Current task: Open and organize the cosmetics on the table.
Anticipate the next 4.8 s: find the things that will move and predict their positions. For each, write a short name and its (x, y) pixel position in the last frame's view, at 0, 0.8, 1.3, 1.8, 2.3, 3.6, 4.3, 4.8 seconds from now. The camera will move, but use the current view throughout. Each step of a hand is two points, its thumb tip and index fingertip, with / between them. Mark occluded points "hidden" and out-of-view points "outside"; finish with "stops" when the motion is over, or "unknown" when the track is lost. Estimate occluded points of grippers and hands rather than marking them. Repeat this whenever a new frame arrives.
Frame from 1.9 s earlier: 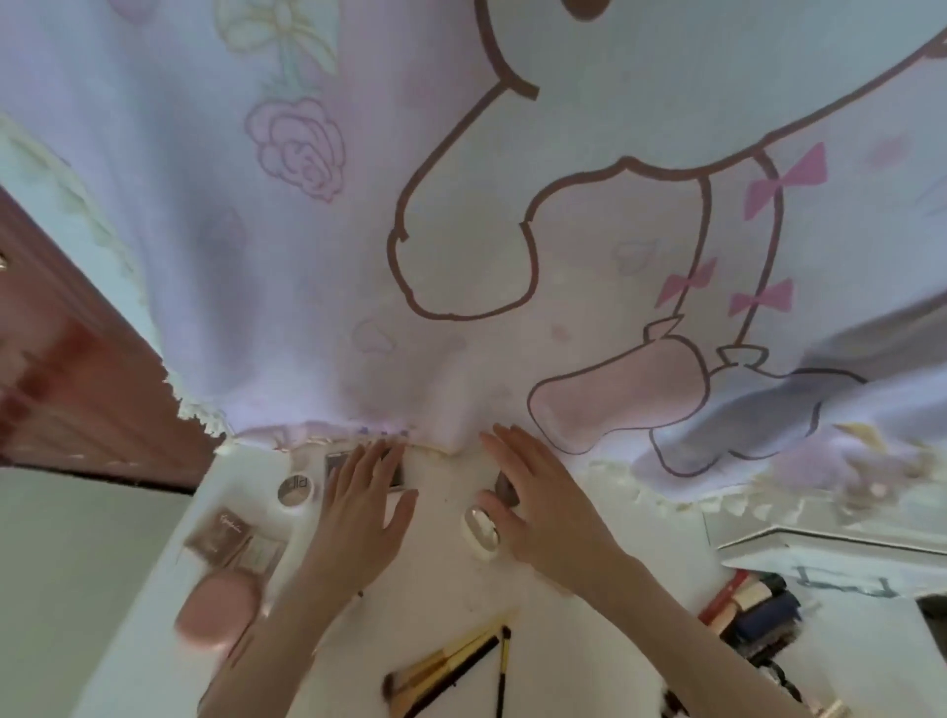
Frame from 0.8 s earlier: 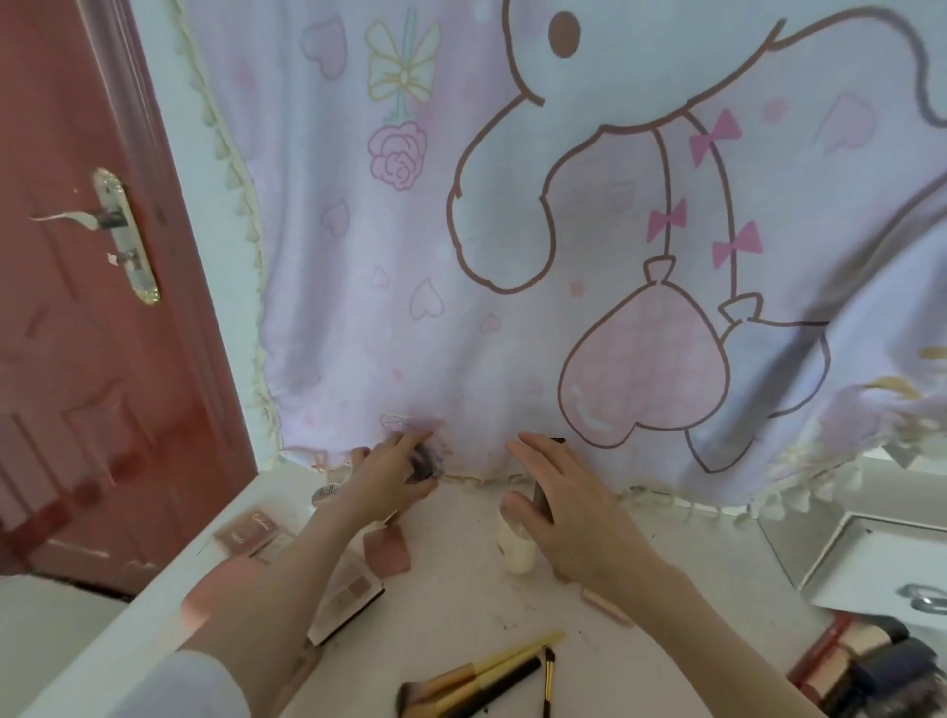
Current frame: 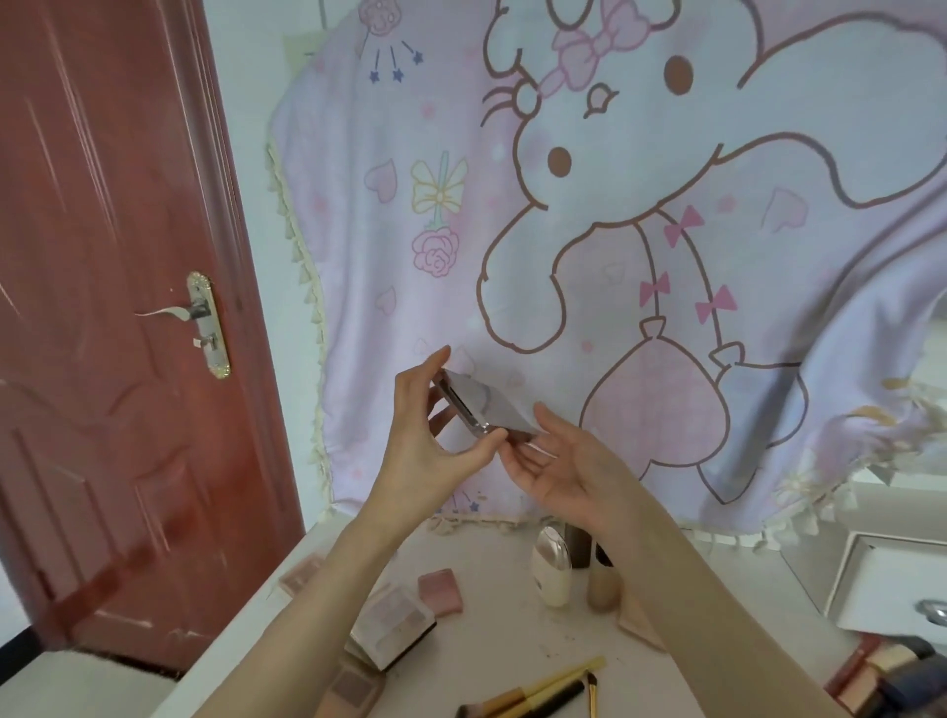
silver mirrored powder compact: (487, 407) (503, 338) (509, 356) (526, 383) (504, 401) (406, 468) (364, 493) (357, 496)
left hand: (502, 435)/(457, 350) (502, 353)/(495, 347) (514, 396)/(517, 331) (525, 409)/(532, 354) (490, 409)/(526, 371) (385, 524)/(390, 517) (356, 525)/(325, 512) (380, 544)/(325, 495)
right hand: (523, 407)/(504, 421) (522, 318)/(467, 333) (538, 326)/(476, 352) (554, 341)/(479, 365) (528, 363)/(465, 387) (432, 463)/(424, 479) (391, 488)/(378, 500) (379, 483)/(385, 502)

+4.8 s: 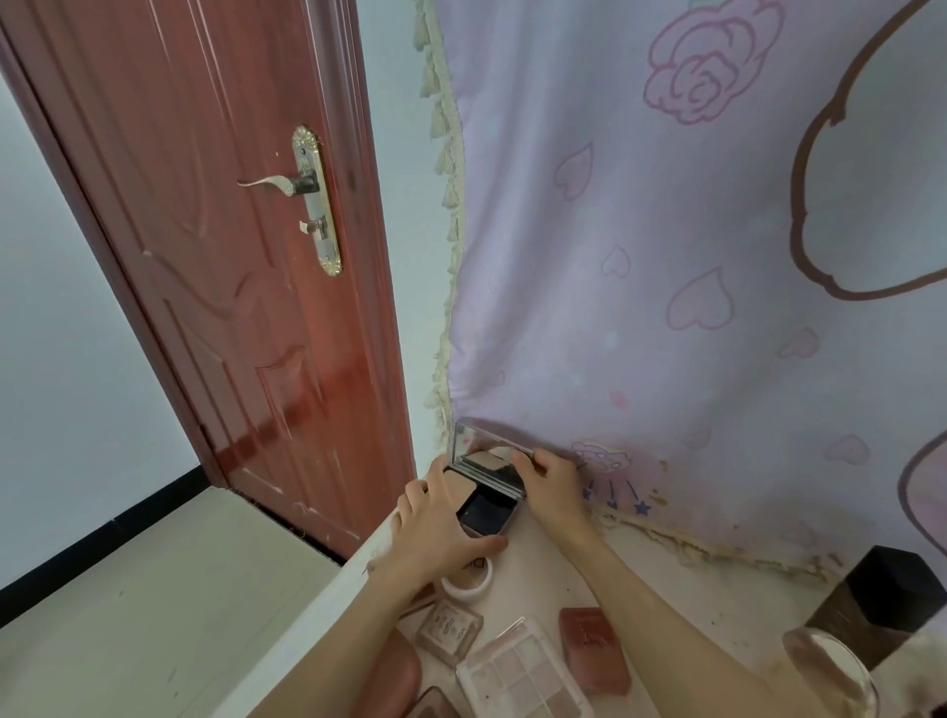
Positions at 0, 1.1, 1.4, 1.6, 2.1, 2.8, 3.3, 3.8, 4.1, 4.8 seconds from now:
silver mirrored powder compact: (487, 481) (495, 477) (499, 488) (493, 503) stops
white nine-pan palette: (521, 678) (521, 678) (521, 678) (521, 678) (547, 688) outside outside (646, 652) (613, 580) (560, 542)
left hand: (506, 535)/(440, 449) (515, 529)/(446, 451) (506, 522)/(483, 469) (549, 621)/(522, 547) outside/(537, 590) outside/(676, 570) outside/(661, 571) (581, 525)/(604, 509) (583, 446)/(600, 443) (524, 534)/(525, 516)
right hand: (511, 451)/(518, 480) (539, 456)/(533, 480) (556, 500)/(545, 506) (578, 590)/(568, 601) (623, 705)/(595, 717) (691, 668)/(612, 670) (685, 682)/(602, 665) (658, 621)/(599, 590) (629, 517)/(615, 495) (595, 509)/(579, 512)

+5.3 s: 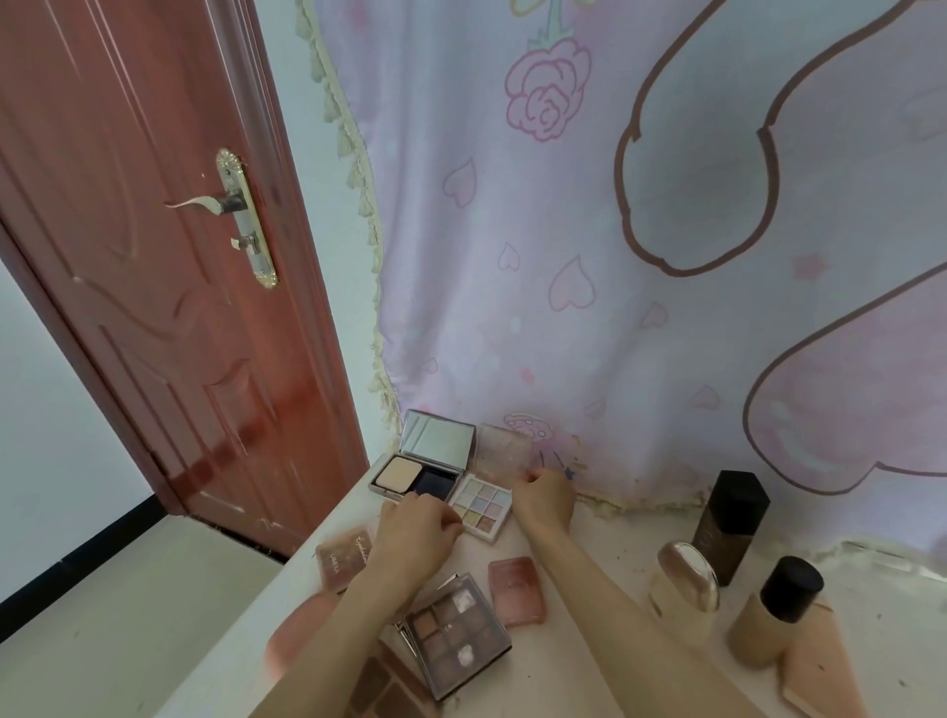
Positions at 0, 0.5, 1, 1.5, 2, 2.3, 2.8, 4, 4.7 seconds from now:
dark nine-pan eyeshadow palette: (454, 635) (454, 635) (472, 624) (503, 592) (557, 606) (565, 626) (540, 542) (544, 527) (538, 526)
left hand: (459, 508)/(464, 508) (472, 550)/(473, 523) (480, 654)/(463, 553) (519, 641)/(503, 522) (576, 671)/(587, 545) (556, 652)/(587, 564) (522, 458)/(534, 453) (534, 432)/(552, 435) (538, 443)/(547, 432)
right hand: (527, 480)/(512, 490) (516, 507)/(509, 496) (528, 628)/(512, 638) (548, 588)/(510, 630) (585, 580)/(519, 589) (586, 587)/(528, 599) (575, 542)/(544, 536) (551, 555)/(549, 504) (542, 539)/(570, 497)

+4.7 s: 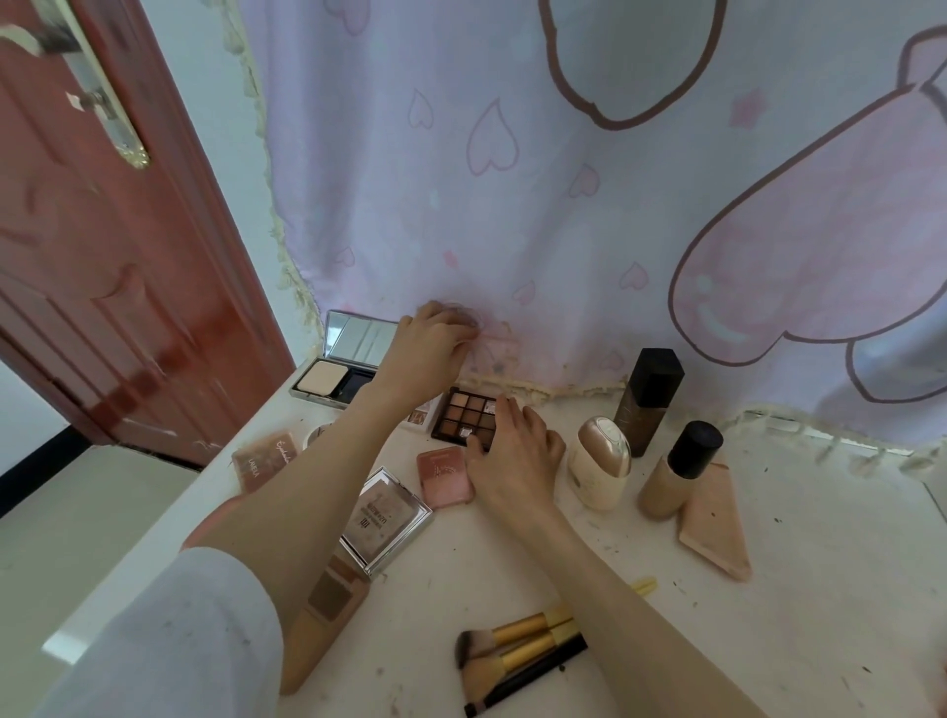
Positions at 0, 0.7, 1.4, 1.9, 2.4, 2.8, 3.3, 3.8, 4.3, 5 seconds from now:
tan four-pan contour palette: (326, 611) (326, 611) (326, 611) (378, 660) (387, 664) (385, 609) (394, 548) (380, 525) (337, 529) (400, 430)
left hand: (467, 336)/(477, 326) (331, 442)/(339, 410) (374, 509)/(389, 455) (405, 659)/(408, 565) outside/(411, 587) (432, 707)/(409, 529) (450, 640)/(406, 467) (318, 519)/(354, 454) (304, 358)/(330, 376) (364, 501)/(380, 453)
right hand: (472, 429)/(500, 388) (356, 499)/(369, 449) (412, 540)/(412, 476) (431, 557)/(429, 498) (435, 569)/(430, 510) (458, 530)/(440, 535) (413, 518)/(354, 530) (397, 488)/(339, 509) (356, 429)/(334, 452) (435, 362)/(420, 375)

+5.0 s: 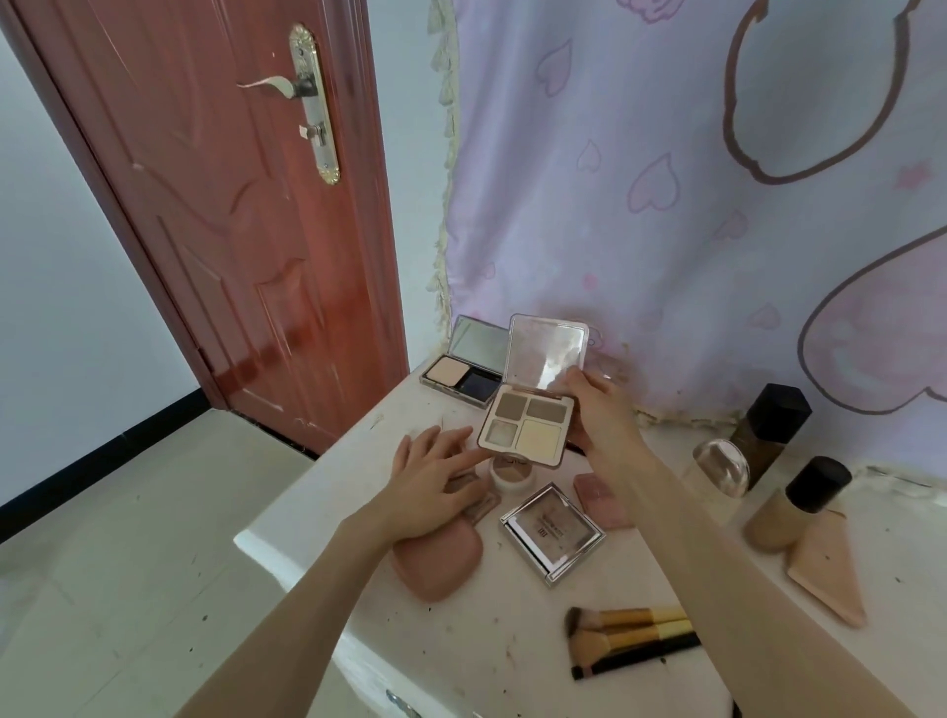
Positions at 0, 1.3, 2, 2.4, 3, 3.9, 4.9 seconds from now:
tan four-pan contour palette: (527, 422) (416, 414) stops
small pink eyeshadow palette: (437, 474) (437, 474) (437, 474) (437, 474) (467, 480) (539, 467) (556, 469)
left hand: (484, 479)/(498, 442) (437, 431)/(361, 382) (423, 431)/(367, 387) (414, 435)/(371, 394) (468, 474)/(478, 455) (526, 461)/(528, 425) (531, 472)/(540, 428)
right hand: (563, 369)/(551, 377) (471, 386)/(454, 385) (484, 378)/(481, 367) (504, 420)/(491, 415) (505, 492)/(495, 453) (534, 435)/(520, 417) (544, 446)/(533, 420)

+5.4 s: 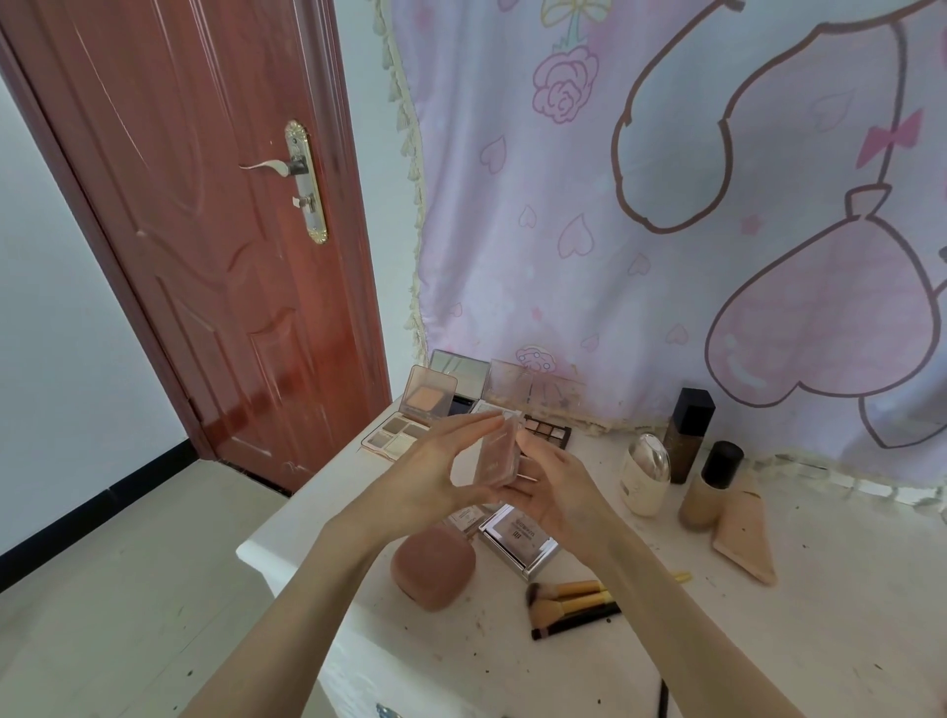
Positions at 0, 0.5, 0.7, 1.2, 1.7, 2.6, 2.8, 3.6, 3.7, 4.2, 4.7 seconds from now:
small pink eyeshadow palette: (499, 452) (481, 462) (481, 466) (451, 454) stops
square silver-edged clear compact: (519, 539) (519, 539) (519, 539) (519, 539) (519, 539) (519, 539) (519, 539) (581, 507) (594, 493) (577, 481) (558, 466)
left hand: (509, 495)/(515, 411) (492, 496)/(513, 438) (482, 487)/(503, 429) (453, 393)/(474, 395) (425, 450)/(428, 436) (442, 482)/(444, 461) (471, 490)/(481, 462) (523, 510)/(536, 479) (527, 506)/(533, 471) (602, 510)/(590, 414) (566, 441)/(566, 413)
right hand: (510, 433)/(487, 436) (492, 442)/(465, 453) (494, 440)/(464, 452) (469, 425)/(460, 415) (473, 425)/(471, 420) (502, 426)/(498, 415) (510, 459)/(505, 450) (574, 525)/(577, 473) (590, 497)/(586, 465) (604, 457)/(569, 463) (552, 486)/(545, 444)

